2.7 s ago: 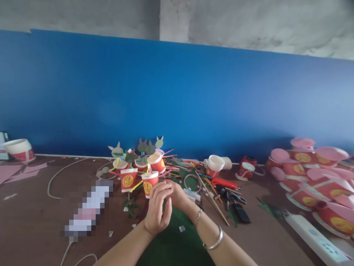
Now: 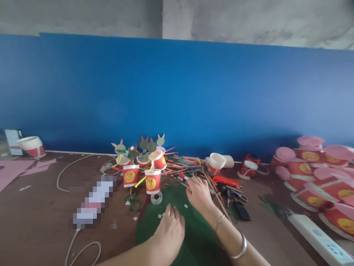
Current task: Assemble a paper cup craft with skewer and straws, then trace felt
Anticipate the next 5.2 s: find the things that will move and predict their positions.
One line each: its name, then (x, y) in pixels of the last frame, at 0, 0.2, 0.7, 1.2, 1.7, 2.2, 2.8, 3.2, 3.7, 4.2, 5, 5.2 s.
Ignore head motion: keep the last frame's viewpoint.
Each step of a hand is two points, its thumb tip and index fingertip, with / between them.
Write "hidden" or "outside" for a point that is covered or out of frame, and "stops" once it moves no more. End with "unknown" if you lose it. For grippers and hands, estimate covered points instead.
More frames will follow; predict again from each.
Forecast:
red paper cup with yellow straw: (153, 181) (153, 181) (151, 178) (149, 176) (149, 182) (146, 185) (146, 185) (143, 182) (149, 184) (143, 178) stops
left hand: (180, 227)/(179, 219) (179, 230)/(180, 219) (182, 234)/(181, 218) stops
right hand: (189, 187)/(185, 187) (170, 198)/(165, 196) (156, 196)/(157, 198) (151, 193)/(156, 197) (158, 187)/(159, 191) (150, 157)/(155, 157) (146, 170)/(148, 163) (139, 176)/(147, 174) (146, 174)/(152, 180) (140, 170)/(148, 174) (151, 175)/(150, 171) (173, 185)/(172, 190)

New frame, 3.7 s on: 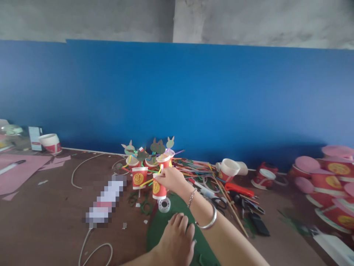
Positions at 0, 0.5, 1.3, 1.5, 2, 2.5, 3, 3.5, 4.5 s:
red paper cup with yellow straw: (159, 187) (154, 181) stops
small clear tape roll: (164, 205) (164, 205) (164, 205) (164, 205) (164, 205) (168, 201) (181, 213) (182, 213) (179, 215)
left hand: (195, 243)/(193, 231) (195, 244)/(193, 230) (194, 244)/(194, 228) (194, 243)/(194, 227) (193, 241)/(193, 227) (190, 242)/(187, 222) (168, 214)/(175, 205) (178, 214)/(178, 198) (174, 221)/(183, 196)
right hand: (157, 177)/(163, 184) (152, 173)/(159, 176) (162, 178)/(161, 173) (185, 190)/(183, 195) (187, 205)/(183, 198) (170, 205)/(166, 191) (188, 219)/(180, 198) (212, 188)/(208, 186) (215, 185)/(212, 184)

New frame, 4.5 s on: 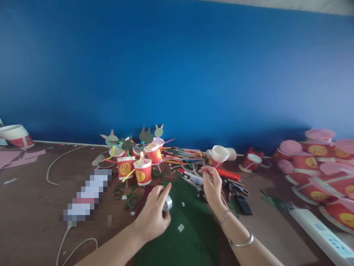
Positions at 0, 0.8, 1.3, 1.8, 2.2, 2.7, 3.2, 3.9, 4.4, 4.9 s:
white marker with red end: (188, 174) (188, 174) (183, 170) (179, 161) (181, 160) (195, 163) (199, 169) (191, 170) (195, 157) (211, 112)
left hand: (163, 210)/(171, 185) (171, 210)/(173, 196) (181, 229)/(181, 214) (185, 238)/(185, 225) (173, 219)/(181, 202) (167, 209)/(169, 188) (170, 206)/(173, 193) (180, 228)/(181, 215) (192, 234)/(199, 220) unknown
right hand: (204, 172)/(202, 171) (200, 170)/(196, 169) (183, 172)/(183, 172) (180, 164)/(176, 162) (180, 162)/(177, 159) (200, 152)/(210, 140) (202, 158)/(207, 150) (188, 174)/(181, 171) (205, 148)/(208, 155) (260, 114)/(284, 128)

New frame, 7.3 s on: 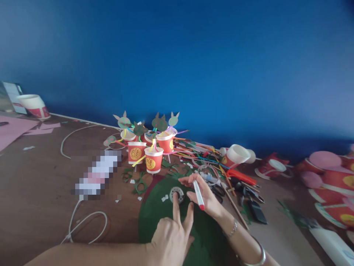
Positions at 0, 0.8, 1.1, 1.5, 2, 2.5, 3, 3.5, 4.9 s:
white marker with red end: (198, 194) (191, 202) (193, 202) (198, 195) (183, 176) (181, 178) (165, 183) (161, 185) (178, 174)
left hand: (191, 237)/(191, 205) (185, 229)/(183, 203) (187, 231)/(184, 205) (181, 227)/(184, 206) (182, 225)/(185, 205) (184, 225)/(186, 206) (184, 227)/(185, 209) (183, 227)/(184, 209) (183, 225)/(184, 206)
right hand: (188, 193)/(190, 185) (189, 200)/(184, 193) (192, 201)/(186, 193) (188, 189)/(188, 186) (172, 179)/(176, 183) (172, 178)/(176, 186) (161, 189)/(169, 196) (157, 192)/(167, 197) (172, 175)/(177, 183)

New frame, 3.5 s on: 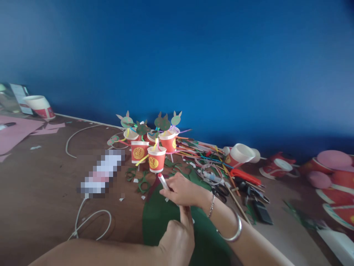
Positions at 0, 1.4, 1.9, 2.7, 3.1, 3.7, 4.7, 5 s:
white marker with red end: (164, 184) (182, 174) (193, 181) (207, 201) (209, 214) (200, 206) (193, 199) (192, 200)
left hand: (186, 226)/(187, 208) (186, 224)/(188, 205) (186, 223)/(187, 204) (188, 222)/(188, 204) (185, 224)/(189, 205) (182, 223)/(187, 205) (186, 202)/(180, 205) (185, 205)/(179, 205)
right hand: (161, 191)/(170, 197) (176, 175)/(180, 182) (184, 180)/(188, 188) (195, 192)/(197, 202) (196, 202)/(199, 211) (198, 210)/(188, 197) (188, 205)/(186, 194) (190, 207)/(188, 194)

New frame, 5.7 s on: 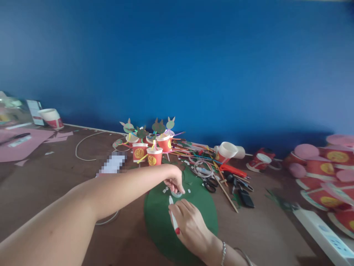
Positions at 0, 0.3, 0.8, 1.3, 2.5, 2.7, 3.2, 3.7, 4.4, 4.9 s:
white marker with red end: (174, 216) (174, 213) (174, 213) (181, 217) (196, 201) (198, 197) (200, 190) (200, 189) (200, 196) (196, 208)
right hand: (176, 215)/(171, 217) (175, 208)/(171, 214) (175, 208)/(172, 214) (179, 211)/(176, 214) (191, 201)/(190, 202) (192, 196)/(192, 200) (194, 189)/(194, 194) (196, 186)/(196, 193) (193, 193)/(194, 198) (191, 205)/(189, 206)

